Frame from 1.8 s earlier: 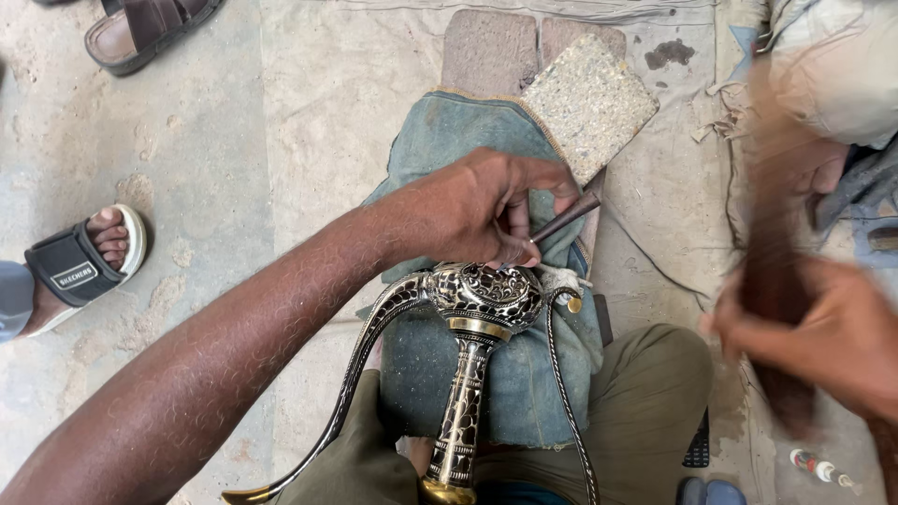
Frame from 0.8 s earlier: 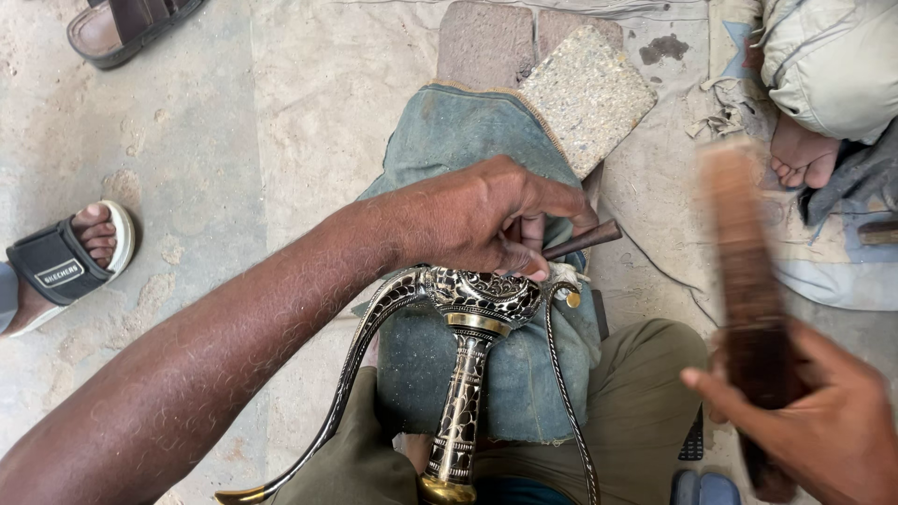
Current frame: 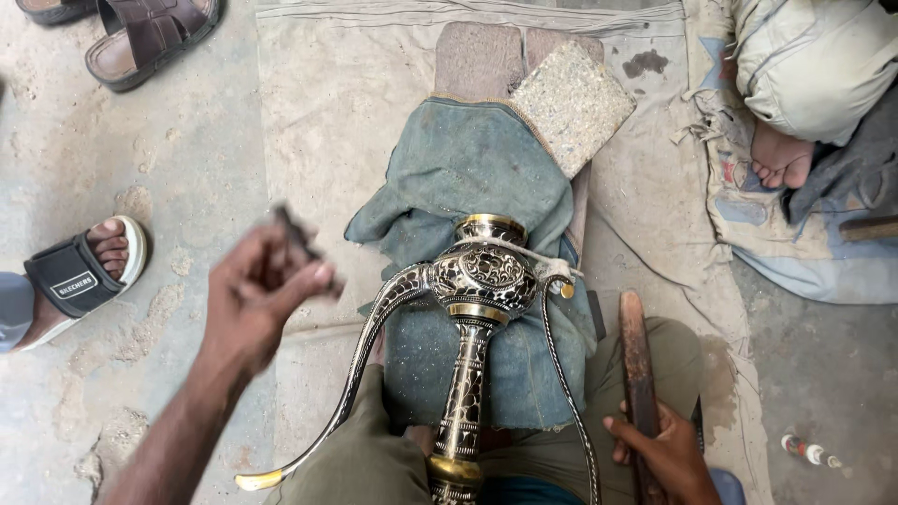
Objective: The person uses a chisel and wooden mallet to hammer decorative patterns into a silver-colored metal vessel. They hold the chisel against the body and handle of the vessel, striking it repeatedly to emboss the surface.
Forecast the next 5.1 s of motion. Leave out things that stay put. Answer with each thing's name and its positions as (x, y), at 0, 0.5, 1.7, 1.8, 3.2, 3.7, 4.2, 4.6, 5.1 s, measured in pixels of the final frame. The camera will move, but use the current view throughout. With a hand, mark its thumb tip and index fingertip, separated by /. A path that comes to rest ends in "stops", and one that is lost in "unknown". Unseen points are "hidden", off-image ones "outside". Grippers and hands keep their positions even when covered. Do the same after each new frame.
dark steel chisel: (305, 247) (292, 317) (536, 210) (533, 209) (548, 226) (545, 235) (549, 239) stops
flat wooden mallet stick: (640, 393) (648, 401) (676, 242) (697, 230) (719, 275) (702, 295) (744, 293) (744, 296) (773, 331)
left hand: (319, 272)/(313, 250) (316, 337)/(301, 322) (513, 254)/(540, 198) (514, 254)/(541, 197) (507, 259)/(559, 217) (509, 267)/(560, 231) (511, 271)/(563, 237) (512, 268)/(569, 233) (509, 275)/(568, 242)
right hand: (610, 420)/(620, 407) (616, 408)/(625, 400) (696, 315)/(698, 286) (685, 305)/(691, 279) (669, 341)/(685, 305) (655, 346)/(670, 318) (661, 352)/(679, 321) (678, 345)/(702, 312) (677, 348)/(709, 326)

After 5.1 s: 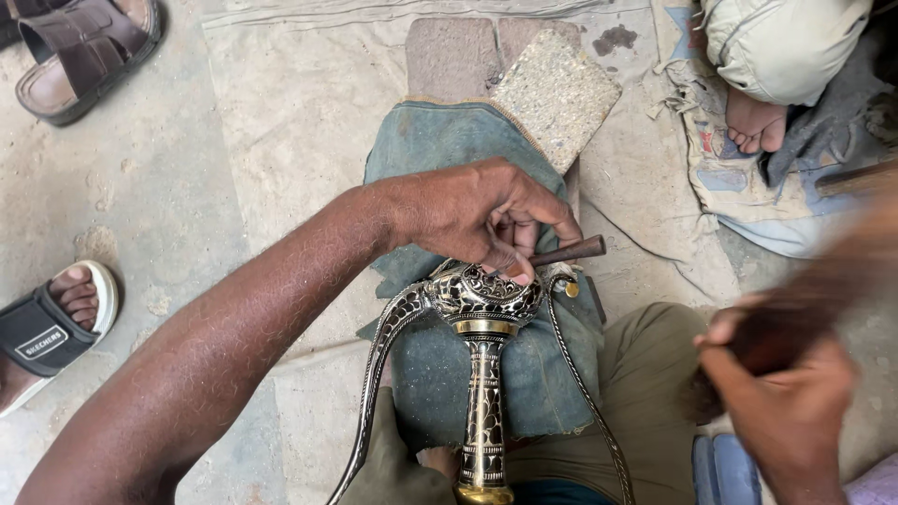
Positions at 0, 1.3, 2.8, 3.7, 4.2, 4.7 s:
dark steel chisel: (564, 252) (470, 203) (467, 201) (463, 207) stops
flat wooden mallet stick: (793, 309) (709, 138) (551, 137) (616, 88) (543, 115) (576, 86)
left hand: (532, 290)/(585, 248) (486, 233)/(471, 200) (482, 231)/(462, 198) (477, 236)/(458, 202) stops
right hand: (701, 337)/(730, 311) (671, 218)/(682, 167) (640, 163)/(597, 107) (585, 119)/(587, 82) (612, 157)/(592, 110) (574, 145)/(541, 68)

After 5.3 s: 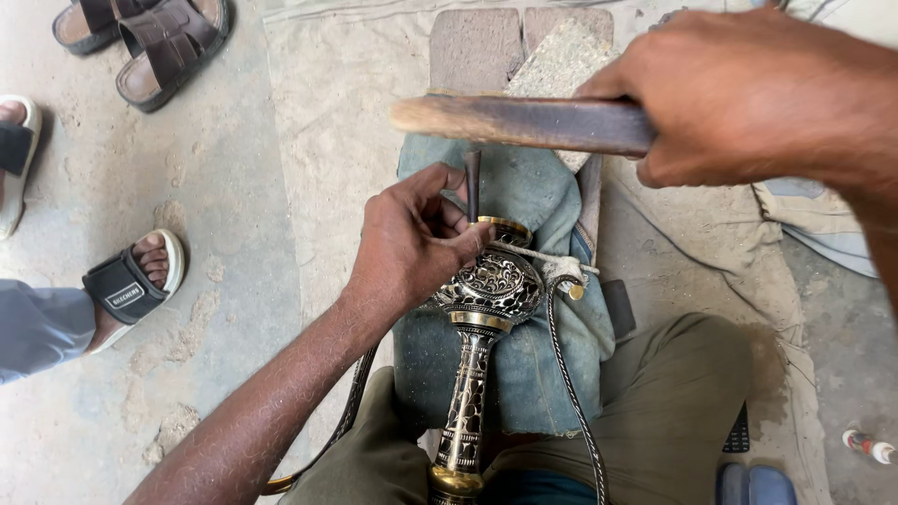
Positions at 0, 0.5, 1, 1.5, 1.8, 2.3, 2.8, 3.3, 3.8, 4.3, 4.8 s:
dark steel chisel: (473, 194) (493, 197) (492, 196) (506, 186) (572, 218) (579, 216) (588, 220) (579, 210) (579, 218) (501, 162) (192, 487)
flat wooden mallet stick: (540, 123) (729, 107) (618, 67) (597, 110) (760, 192) (750, 258) (778, 283) (850, 280) (761, 285) (730, 342) (608, 431)
left hand: (484, 228)/(476, 192) (501, 233)/(494, 185) (506, 235)/(495, 195) (510, 233)/(513, 185) (543, 257)/(582, 204) (550, 255)/(593, 209) (551, 260)/(591, 217) (549, 259)/(589, 205) (541, 259)/(587, 199) (492, 228)/(508, 153) (310, 489)/(276, 460)
right hand: (662, 143)/(599, 87) (668, 153)/(681, 32) (662, 155)/(621, 87) (659, 187)/(648, 88) (695, 296)/(713, 242) (743, 338)/(760, 309) (718, 358)/(725, 326) (763, 320)/(791, 294) (735, 328)/(762, 318) (715, 365)/(726, 341) (641, 402)/(655, 359)

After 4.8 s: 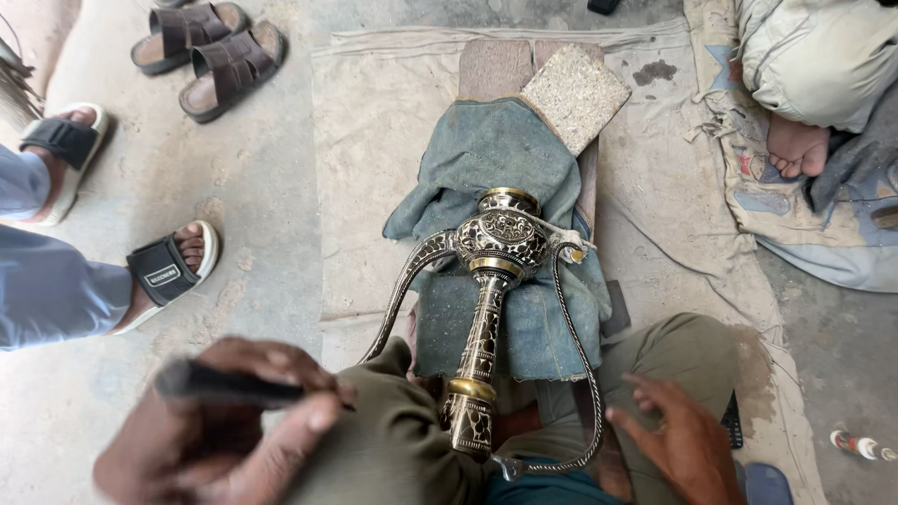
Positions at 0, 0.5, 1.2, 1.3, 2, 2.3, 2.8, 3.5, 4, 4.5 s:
dark steel chisel: (246, 389) (468, 438) (397, 333) (414, 352) (440, 372) (447, 375) (445, 341) (450, 333) (462, 367) (458, 352)
flat wooden mallet stick: (589, 418) (589, 418) (589, 418) (589, 418) (589, 418) (589, 418) (589, 418) hidden hidden (684, 474)
ornate silver and black metal ewer: (495, 268) (510, 268) (507, 269) (515, 281) (537, 285) (526, 279) (533, 270) (552, 289) (542, 269) (549, 270)
left hand: (335, 405)/(309, 381) (429, 466)/(428, 428) (398, 350)/(395, 354) (417, 369)/(413, 367) (447, 382)/(450, 380) (453, 387)/(457, 386) (453, 356)/(467, 369) (447, 348)/(448, 346) (455, 388)/(456, 367) (452, 363)/(453, 341)
right hand: (616, 414)/(629, 376) (596, 404)/(574, 373) (618, 392)/(594, 360) (628, 396)/(605, 365) (666, 413)/(643, 384) (660, 376)/(639, 356) (658, 381)/(636, 364) (727, 424)/(729, 408) (644, 378)/(646, 359) (657, 419)/(662, 370)

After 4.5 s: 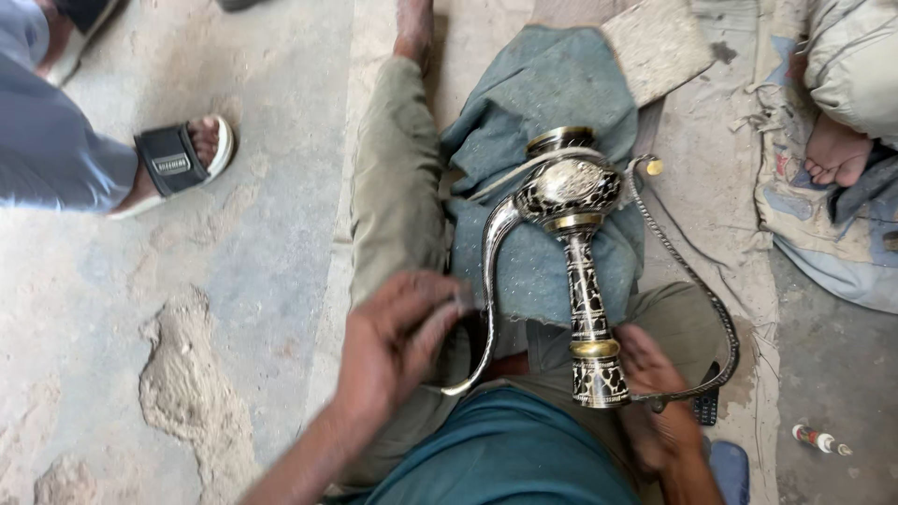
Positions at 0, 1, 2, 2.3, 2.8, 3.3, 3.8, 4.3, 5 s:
dark steel chisel: (460, 303) (491, 159) (484, 161) (488, 168) (488, 165) (487, 166) (481, 163) (489, 164) (451, 165)
flat wooden mallet stick: (643, 428) (651, 98) (549, 70) (553, 39) (588, 27) (565, 97) (565, 91) (633, 48) (644, 54)
left hand: (453, 313)/(456, 291) (490, 192)/(491, 137) (489, 191)/(487, 140) (490, 197)/(488, 147) (491, 193)/(491, 145) (491, 194)/(488, 145) (488, 189)/(486, 145) (490, 193)/(490, 145) (467, 187)/(452, 163)
right hand: (619, 372)/(631, 329) (752, 209)/(751, 175) (683, 156)/(642, 109) (684, 154)/(654, 107) (675, 151)/(655, 104) (692, 168)/(667, 123) (696, 173)/(668, 133) (690, 162)/(682, 122) (669, 133)/(639, 80)

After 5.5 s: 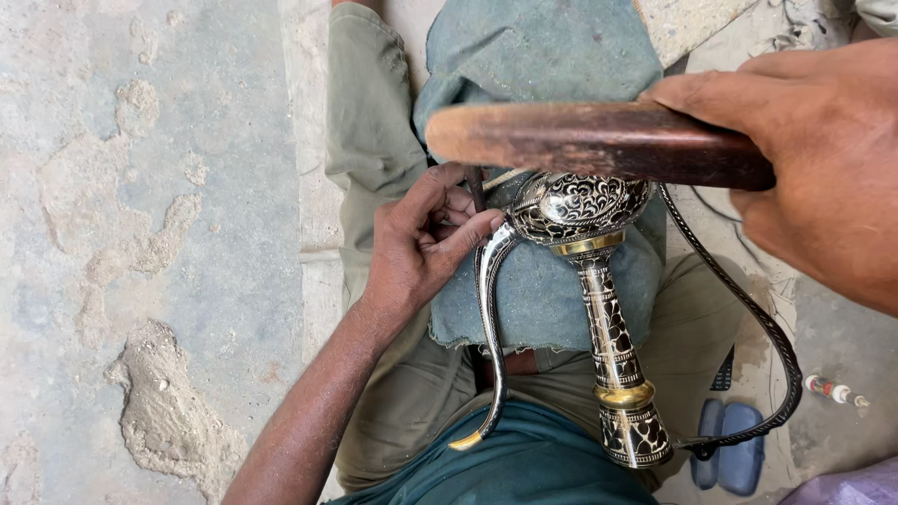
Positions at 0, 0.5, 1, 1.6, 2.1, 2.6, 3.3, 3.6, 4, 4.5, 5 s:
dark steel chisel: (478, 192) (477, 185) (481, 183) (483, 188) (485, 194) (474, 185) (481, 188) (486, 216) (519, 218) (531, 239) (524, 234)
flat wooden mallet stick: (610, 143) (605, 111) (630, 116) (655, 97) (755, 87) (836, 99) (713, 98) (834, 265) (856, 238) (683, 280) (695, 262)
left hand: (495, 219)/(479, 171) (492, 218)/(475, 165) (496, 222)/(481, 165) (495, 223)/(481, 168) (499, 225)/(484, 181) (490, 224)/(478, 176) (491, 228)/(481, 174) (493, 254)/(487, 212) (517, 258)/(527, 200) (527, 269)/(546, 211) (518, 269)/(529, 212)
right hand: (722, 161)/(654, 75) (710, 177)/(661, 98) (710, 169)/(669, 91) (721, 172)/(675, 97) (719, 168)/(710, 137) (771, 129)/(774, 100) (698, 173)/(687, 89) (757, 221)/(759, 161) (787, 363)/(800, 287) (712, 373)/(722, 308) (722, 350)/(742, 304)

